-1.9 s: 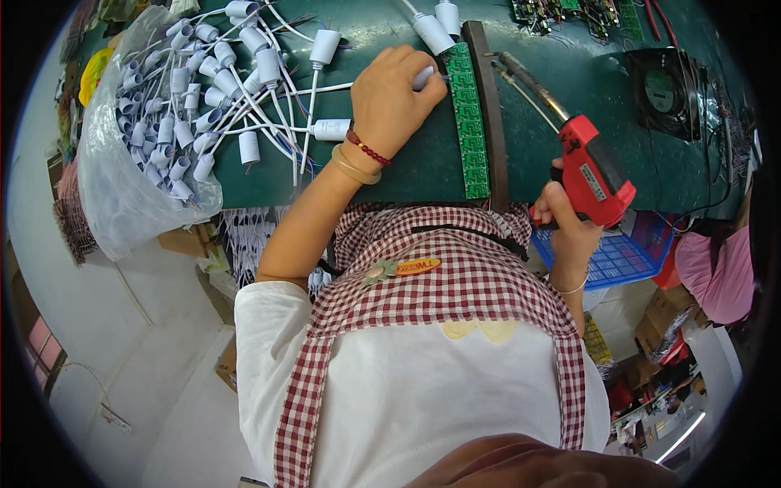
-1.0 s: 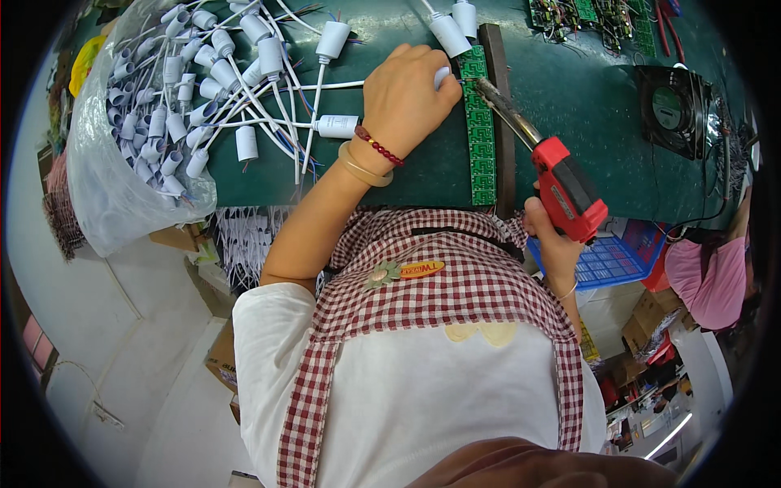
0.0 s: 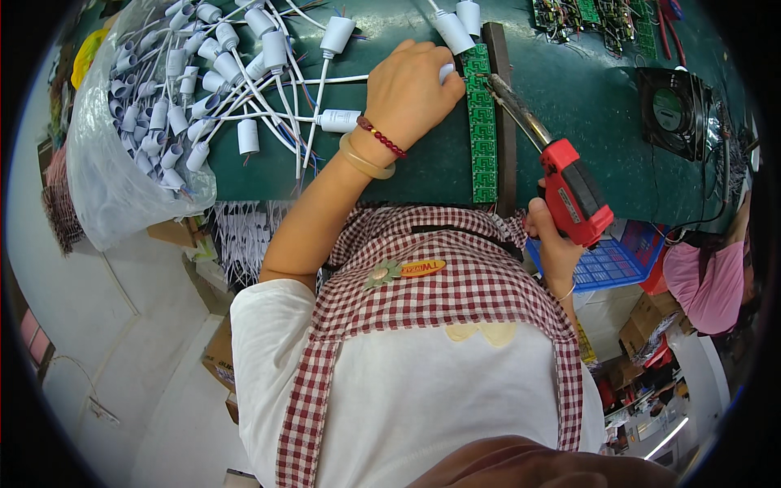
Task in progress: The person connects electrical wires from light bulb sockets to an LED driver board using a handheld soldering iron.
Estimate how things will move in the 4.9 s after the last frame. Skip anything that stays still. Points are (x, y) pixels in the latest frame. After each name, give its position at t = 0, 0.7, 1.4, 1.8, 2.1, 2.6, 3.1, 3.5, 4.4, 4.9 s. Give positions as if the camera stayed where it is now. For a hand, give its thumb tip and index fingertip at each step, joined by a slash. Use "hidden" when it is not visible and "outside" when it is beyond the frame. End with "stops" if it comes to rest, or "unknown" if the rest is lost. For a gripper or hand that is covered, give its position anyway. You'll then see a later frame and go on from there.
red soldering gun: (569, 190) (580, 190) (600, 191) (600, 192) (604, 195) (602, 193) (573, 200) (569, 199) (561, 198) (559, 197)
white bulb socket with cable: (445, 73) (443, 72) (429, 69) (448, 43) stops
white bulb socket with cable: (337, 34) (337, 34) (337, 34) (337, 34) (339, 7) (441, 80) (448, 84) (447, 78) (456, 72) (456, 69)
left hand: (453, 76)/(444, 68) (451, 75)/(442, 67) (386, 60)/(381, 49) (441, 80)/(437, 67) (349, 8)/outside (456, 82)/(440, 72) (458, 87)/(450, 80) (455, 82)/(451, 74) (455, 77)/(451, 70) (453, 74)/(445, 72)

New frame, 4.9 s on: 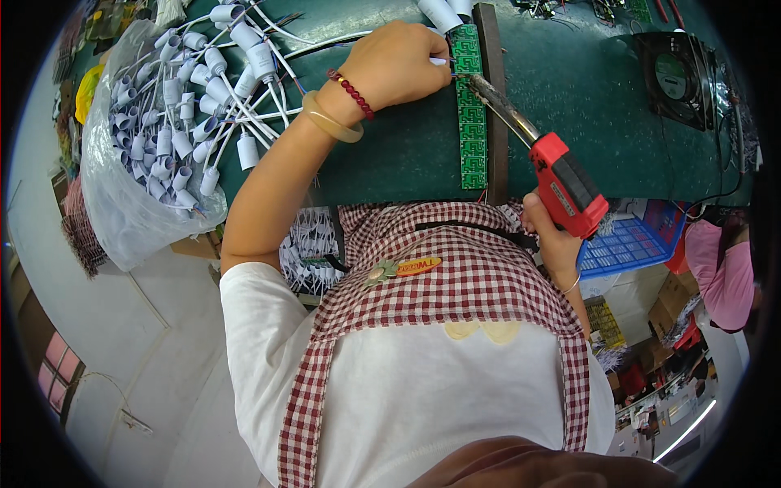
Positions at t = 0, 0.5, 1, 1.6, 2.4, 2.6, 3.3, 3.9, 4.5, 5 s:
red soldering gun: (565, 182) (575, 180) (572, 183) (592, 188) (596, 185) (596, 186) (599, 187) (620, 190) (630, 192) (629, 193)
white bulb socket with cable: (437, 61) (440, 62) (442, 61) (439, 61) (440, 61) (440, 60) (415, 74) (441, 68) (460, 46) (460, 46)
white bulb socket with cable: (342, 112) (342, 112) (342, 112) (342, 112) (342, 112) (342, 112) (342, 112) (331, 111) (427, 137) (387, 164)
left hand: (438, 65)/(431, 65) (440, 66)/(433, 62) (443, 67)/(435, 62) (442, 67)/(435, 60) (443, 67)/(435, 62) (443, 67)/(433, 61) (376, 109)/(373, 78) (349, 50)/(361, 29) outside (373, 137)/(419, 124)
right hand: (529, 197)/(532, 200) (534, 195)/(544, 176) (530, 198)/(539, 179) (547, 198)/(557, 177) (553, 193)/(561, 173) (554, 194)/(562, 173) (556, 194)/(564, 173) (577, 191)/(586, 170) (585, 190)/(594, 170) unknown

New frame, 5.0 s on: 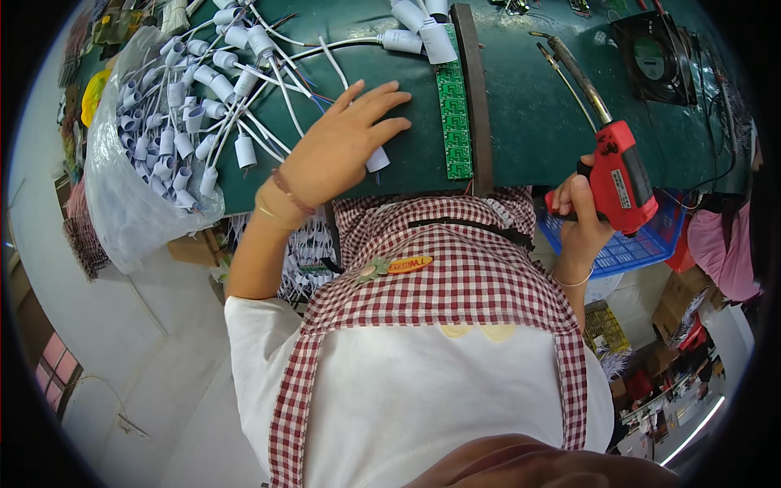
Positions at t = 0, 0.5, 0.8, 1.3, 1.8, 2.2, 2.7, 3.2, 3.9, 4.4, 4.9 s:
red soldering gun: (617, 177) (616, 177) (620, 171) (591, 178) (566, 192) (556, 188) (557, 190) (547, 193) (558, 190) (553, 188) (549, 192)
white bulb socket with cable: (376, 157) (363, 152) (340, 112) (409, 87) (415, 92) (416, 89) (418, 87) (419, 85) stops
left hand: (364, 136)/(407, 122) (333, 147)/(348, 131) (334, 120)/(335, 94) (425, 87)/(418, 77) (430, 90)/(419, 83) (432, 88)/(420, 85) stops

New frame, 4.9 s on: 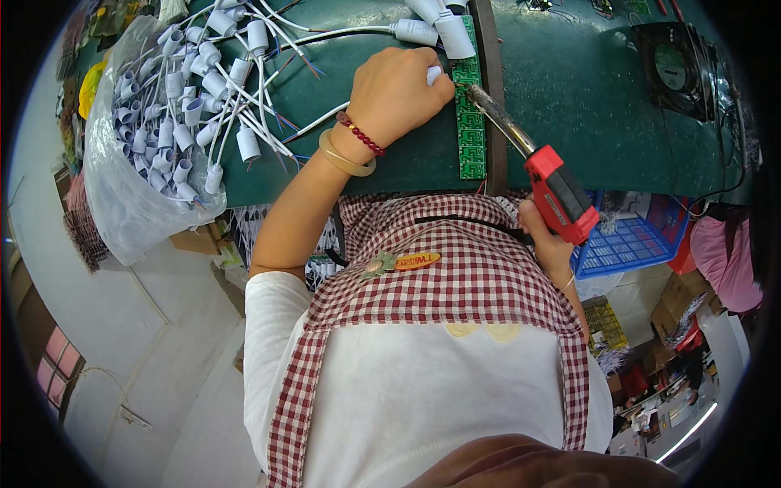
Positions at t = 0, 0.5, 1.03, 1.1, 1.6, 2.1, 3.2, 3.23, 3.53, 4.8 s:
red soldering gun: (559, 192) (595, 192) (725, 168) (726, 159) hidden hidden (725, 272) (724, 271) (722, 242) (719, 230)
white bulb socket with cable: (433, 74) (433, 71) (412, 78) (409, 76) (396, 77) (410, 71) (478, 55) stops
left hand: (441, 76)/(428, 75) (444, 72)/(429, 72) (434, 78)/(419, 79) (429, 77)/(415, 78) (421, 76)/(405, 76) (428, 72)/(415, 70) (508, 21)/(520, 3) (513, 15)/outside (284, 5)/(272, 8) (270, 35)/(258, 43)
right hand: (521, 206)/(528, 191) (554, 199)/(563, 176) (713, 163)/(714, 158) (710, 157)/(710, 152) unknown

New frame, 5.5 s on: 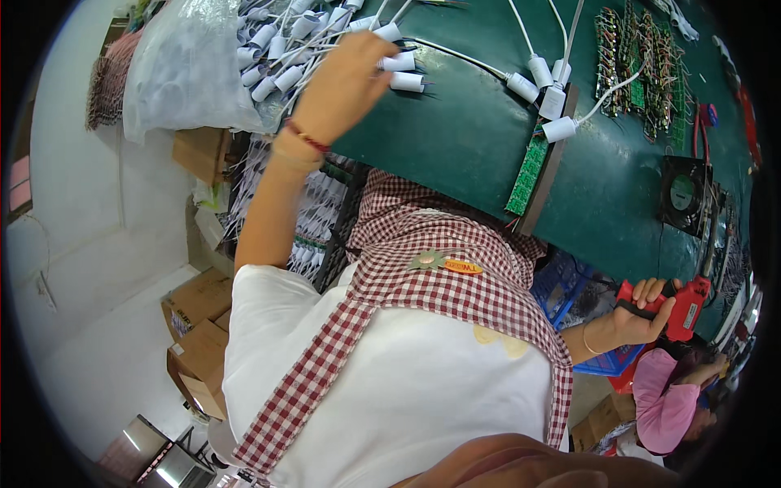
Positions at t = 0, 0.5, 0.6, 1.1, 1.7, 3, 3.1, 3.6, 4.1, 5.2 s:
red soldering gun: (687, 307) (678, 287) (664, 268) (609, 235) (590, 278) (555, 264) (555, 265) (558, 262) (573, 274) (582, 275)
white bulb socket with cable: (398, 62) (492, 129) (508, 143) (531, 180) (517, 143) (506, 137) stops
left hand: (380, 76)/(384, 50) (504, 134)/(499, 132) (521, 151)/(515, 152) (530, 189)/(529, 186) (516, 146)/(510, 142) (511, 145)/(493, 147) (511, 145)/(494, 148) (512, 147)/(496, 152) (512, 146)/(495, 152) (494, 137)/(499, 125)
right hand: (672, 301)/(678, 278) (655, 286)/(660, 258) (635, 267)/(641, 242) (555, 225)/(582, 206) (554, 271)/(571, 256) (525, 261)/(533, 256) (524, 262)/(531, 257) (526, 259)/(531, 256) (537, 268)/(546, 259) (549, 267)/(562, 252)

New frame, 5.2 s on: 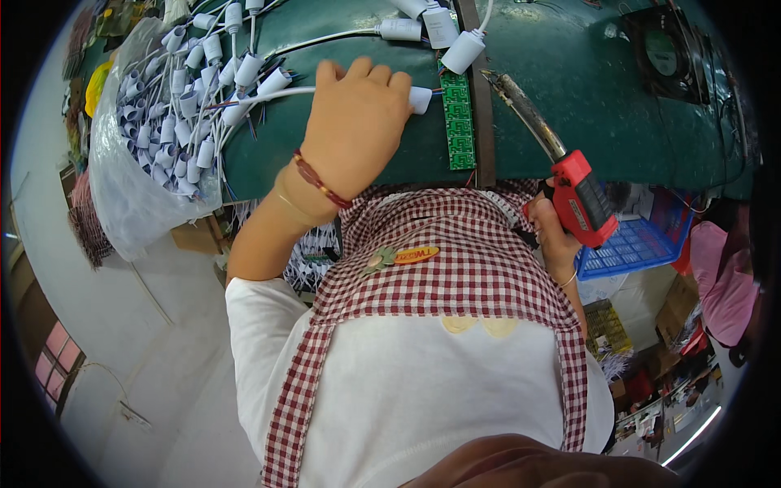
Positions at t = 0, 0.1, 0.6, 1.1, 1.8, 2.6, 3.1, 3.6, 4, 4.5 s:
red soldering gun: (582, 196) (584, 195) (591, 202) (566, 168) (554, 127) (520, 140) (588, 206) (553, 202) (550, 204) (548, 209)
white bulb socket with cable: (417, 100) (423, 90) (416, 65) stops
white bulb socket with cable: (273, 83) (273, 83) (333, 86) (414, 100) (461, 160) (442, 151) (411, 101) (417, 104) stops
left hand: (402, 102)/(401, 86) (406, 86)/(421, 68) (300, 70)/(305, 44) (410, 107)/(416, 85) (478, 159)/(477, 155) (460, 145)/(458, 142) (427, 99)/(418, 97) (429, 103)/(419, 105) stops
right hand: (540, 202)/(549, 179) (541, 199)/(551, 177) (548, 201)/(557, 180) (519, 185)/(531, 157) (503, 157)/(506, 143) (503, 157)/(514, 132) (547, 213)/(557, 184) (516, 216)/(523, 207) (513, 217)/(520, 208) (513, 218)/(521, 214)

